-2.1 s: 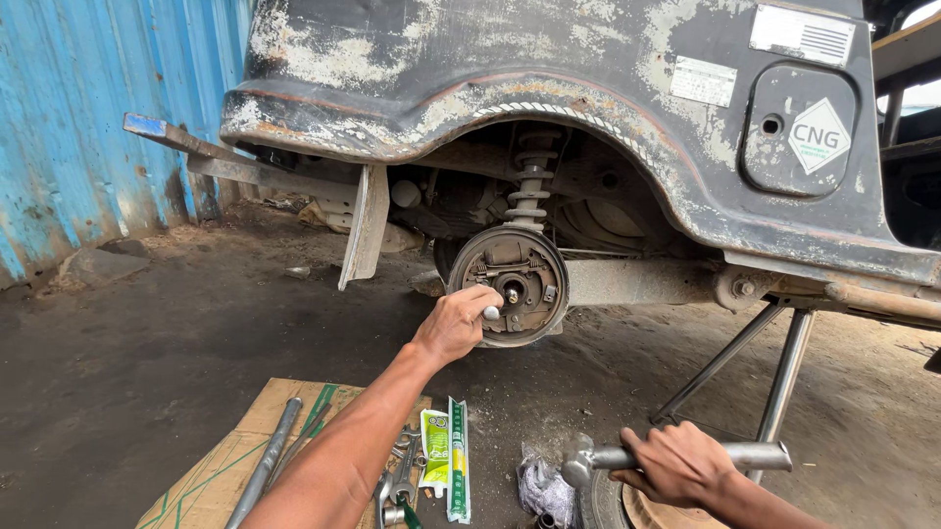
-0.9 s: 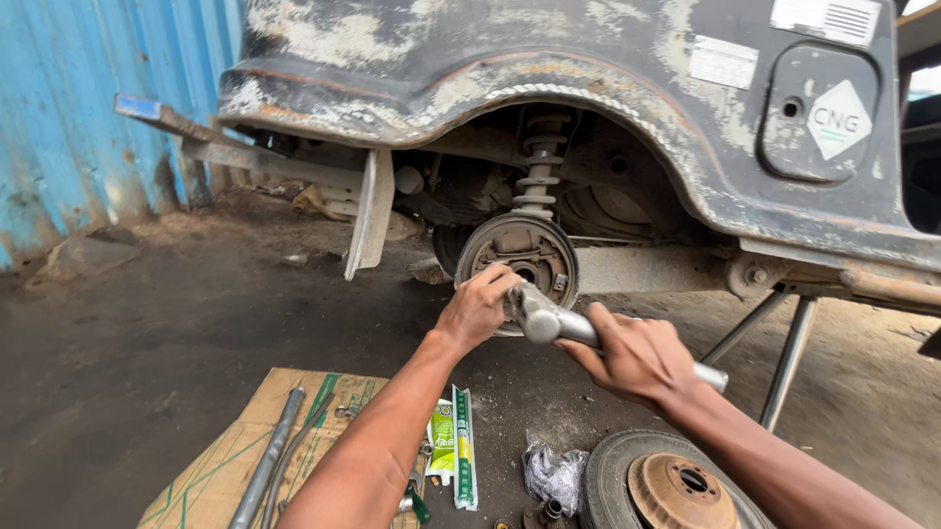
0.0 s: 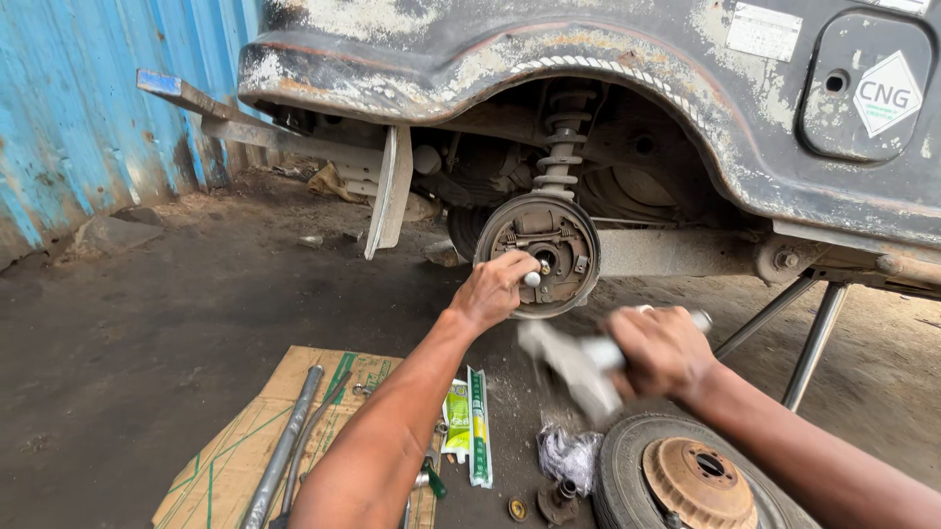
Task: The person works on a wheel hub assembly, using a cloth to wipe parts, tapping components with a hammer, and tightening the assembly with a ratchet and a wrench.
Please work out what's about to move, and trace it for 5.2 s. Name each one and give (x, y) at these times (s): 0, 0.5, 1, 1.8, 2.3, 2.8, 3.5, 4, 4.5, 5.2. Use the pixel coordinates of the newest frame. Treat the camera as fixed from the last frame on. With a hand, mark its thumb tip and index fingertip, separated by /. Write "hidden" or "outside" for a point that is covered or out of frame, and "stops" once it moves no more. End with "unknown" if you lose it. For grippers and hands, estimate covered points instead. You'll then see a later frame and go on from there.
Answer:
steel hammer with pipe handle: (606, 354) (621, 335) (605, 386) (646, 404) (620, 351) (626, 382) (651, 384) (654, 412) (622, 337) (637, 401)
short steel punch rod: (531, 276) (536, 270) (527, 287) (531, 305) (535, 298) (533, 304) (540, 308) (538, 311) (536, 295) (542, 300)
left hand: (515, 273)/(540, 267) (520, 273)/(540, 262) (512, 285)/(539, 273) (515, 302)/(538, 295) (537, 310)/(542, 305) (515, 296)/(539, 288) (525, 303)/(547, 297) stops
right hand: (578, 346)/(604, 314) (593, 345)/(622, 326) (585, 398)/(607, 365) (609, 426)/(636, 401) (588, 367)/(618, 348) (612, 381)/(638, 352) (611, 398)/(643, 374) (627, 381)/(634, 351) (586, 364)/(611, 338) (607, 425)/(629, 393)

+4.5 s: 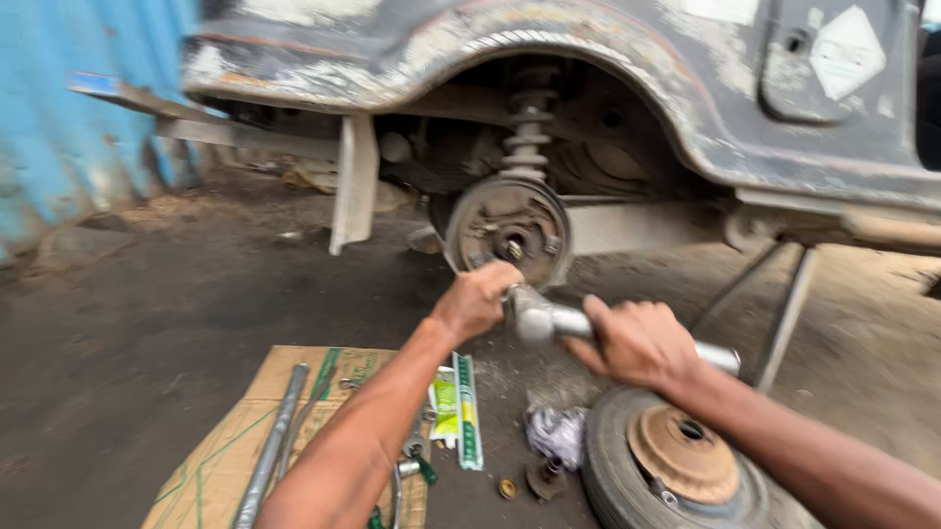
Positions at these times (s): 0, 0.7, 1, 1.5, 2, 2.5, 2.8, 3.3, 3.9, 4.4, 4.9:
steel hammer with pipe handle: (595, 326) (614, 388) (601, 375) (621, 372) (627, 382) (624, 371) (615, 362) (677, 329) (633, 403) (531, 420) (372, 402)
short steel punch rod: (510, 287) (516, 291) (516, 295) (512, 296) (523, 303) (524, 300) (521, 293) (512, 294) (516, 316) (404, 453) hidden
left hand: (498, 296)/(521, 287) (494, 290)/(518, 285) (498, 291)/(520, 285) (495, 288)/(518, 281) (509, 297)/(529, 297) (506, 293)/(529, 288) (504, 292)/(529, 285) (490, 290)/(518, 280) (513, 327)/(512, 311) (379, 451)/(389, 455) (339, 442)/(339, 441)
right hand: (559, 357)/(585, 328) (585, 416)/(607, 382) (585, 400)/(606, 352) (594, 385)/(618, 356) (588, 401)/(616, 370) (585, 388)/(615, 358) (577, 379)/(609, 351) (642, 336)/(669, 324) (613, 424)/(635, 401) (538, 430)/(538, 429) (383, 417)/(386, 402)

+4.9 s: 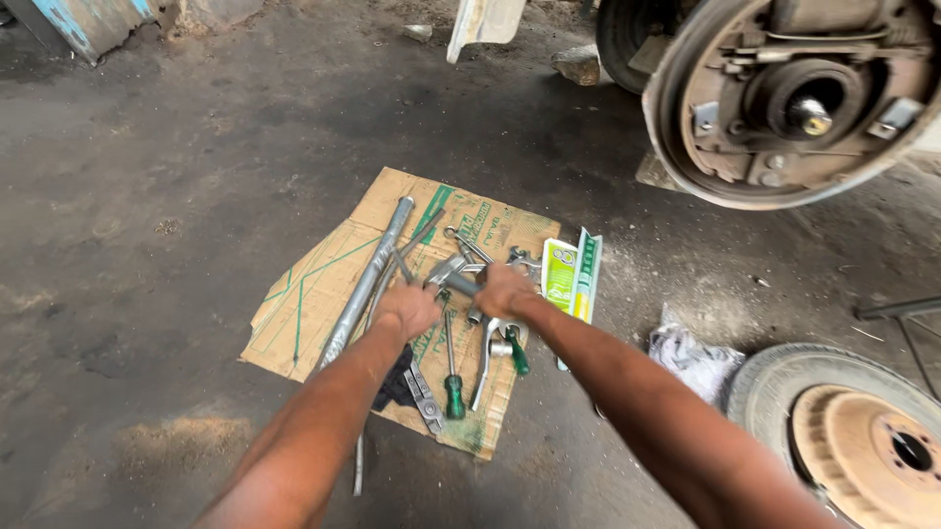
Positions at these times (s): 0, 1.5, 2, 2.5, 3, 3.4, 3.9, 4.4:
steel hammer with pipe handle: (470, 287) (446, 316) stops
ratchet wrench: (484, 361) (502, 331) (510, 298) (525, 297) (577, 312) (643, 366) (677, 386) (702, 375)
socket extension bar: hidden (483, 277) (483, 277) (490, 279) (497, 281) (542, 261) (602, 253) (635, 248)
left hand: (427, 311)/(428, 308) (454, 277)/(444, 271) (457, 272)/(447, 267) (467, 263)/(443, 250) (512, 272)/(515, 278) (543, 250)/(550, 249) (617, 251)/(623, 245) (654, 247)/(662, 237)
right hand: (478, 299)/(484, 283) (508, 292)/(507, 287) (482, 271)/(508, 266) (481, 296)/(496, 301) (513, 281)/(523, 289) (658, 256)/(643, 276) (691, 258)/(677, 277) (708, 251)/(688, 273)

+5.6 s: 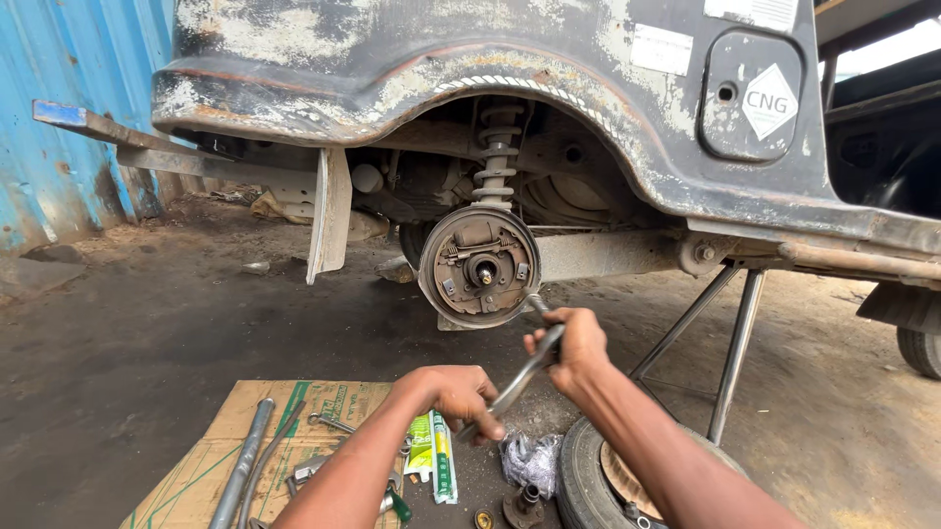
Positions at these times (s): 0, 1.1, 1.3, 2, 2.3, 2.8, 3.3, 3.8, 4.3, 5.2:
ratchet wrench: (515, 385) (483, 355) (480, 314) (471, 314) (463, 301) (477, 310) (476, 311) (480, 309) (520, 355) (581, 331)
socket extension bar: (537, 306) (515, 296) (511, 291) (510, 288) (507, 289) (507, 289) hidden hidden hidden (516, 298)
left hand: (500, 436)/(493, 423) (464, 385)/(463, 390) (451, 337)/(451, 333) (481, 338)/(456, 328) (476, 316)/(460, 308) (495, 326)/(455, 334) (460, 325)/(445, 328) (453, 335)/(442, 337) (552, 388)/(542, 396) (585, 298)/(598, 337)
right hand: (552, 314)/(549, 315) (534, 297)/(525, 298) (537, 289)/(525, 281) (529, 281)/(518, 280) (527, 278)/(516, 276) (517, 274)/(514, 276) (524, 269)/(523, 276) (530, 281)/(525, 276) (518, 283)/(514, 284) (587, 261)/(604, 299)

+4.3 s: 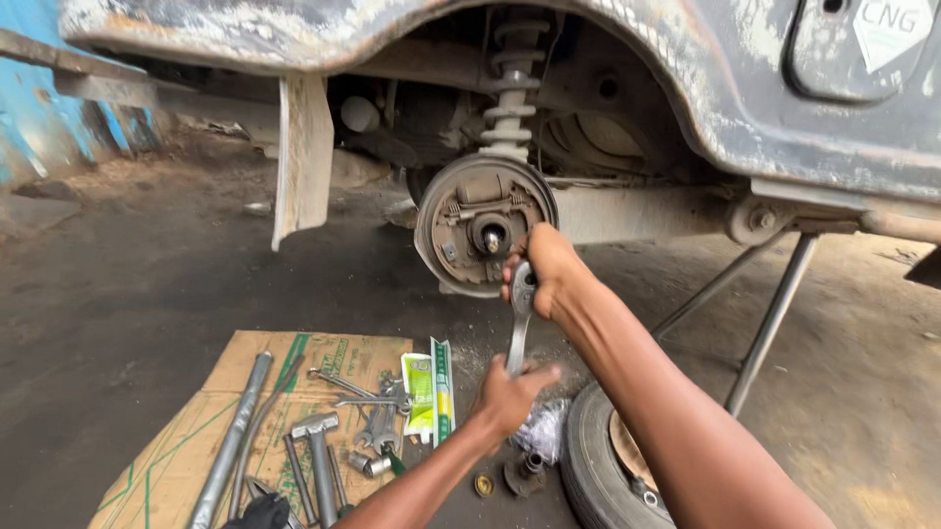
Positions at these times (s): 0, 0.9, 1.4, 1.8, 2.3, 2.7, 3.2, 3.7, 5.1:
ratchet wrench: (518, 335) (596, 313) (584, 309) (606, 315) (601, 209) (534, 221) (462, 233) (459, 245) (564, 333)
left hand: (553, 375)/(541, 381) (607, 274)/(615, 318) (636, 297)/(603, 392) (563, 323)/(549, 296) (584, 252)/(563, 257) (570, 288)/(540, 270) (557, 278)/(495, 266) (514, 229)/(467, 204) (530, 296)/(561, 313)
right hand: (523, 247)/(518, 248) (616, 229)/(631, 275) (604, 333)/(619, 349) (651, 282)/(641, 294) (674, 53)/(653, 60) (368, 128)/(400, 134) (493, 165)/(514, 186) (513, 250)/(499, 250) (575, 262)/(600, 304)

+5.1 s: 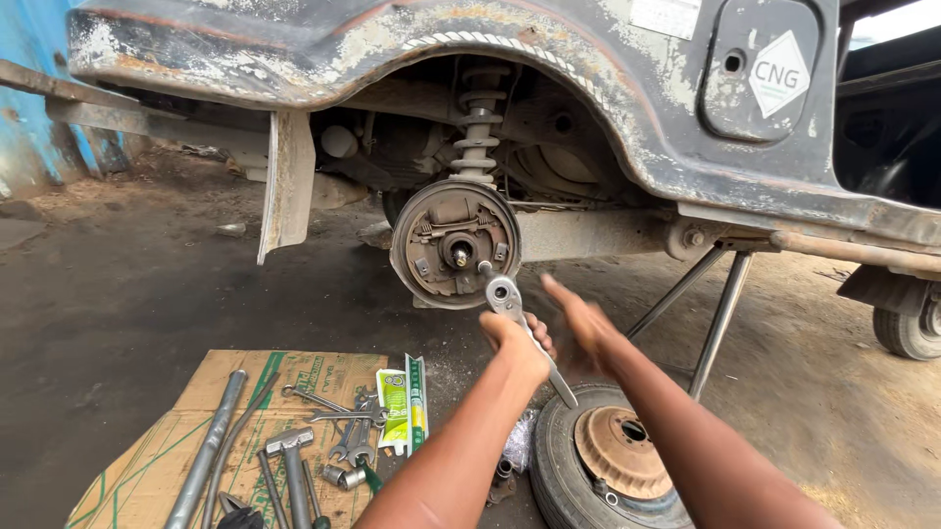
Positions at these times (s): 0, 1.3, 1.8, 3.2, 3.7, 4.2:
ratchet wrench: (529, 338) (554, 270) (501, 234) (425, 261) (438, 273) (436, 291)
left hand: (499, 307)/(526, 320) (534, 277)/(528, 267) (514, 243)/(500, 256) (393, 208)/(382, 220) (449, 301)/(396, 274) (447, 308)/(395, 312)
right hand: (533, 275)/(560, 311) (572, 236)/(605, 252) (467, 161)/(474, 162) (490, 224)/(514, 253) (488, 258)/(485, 259) (502, 260)/(490, 262)

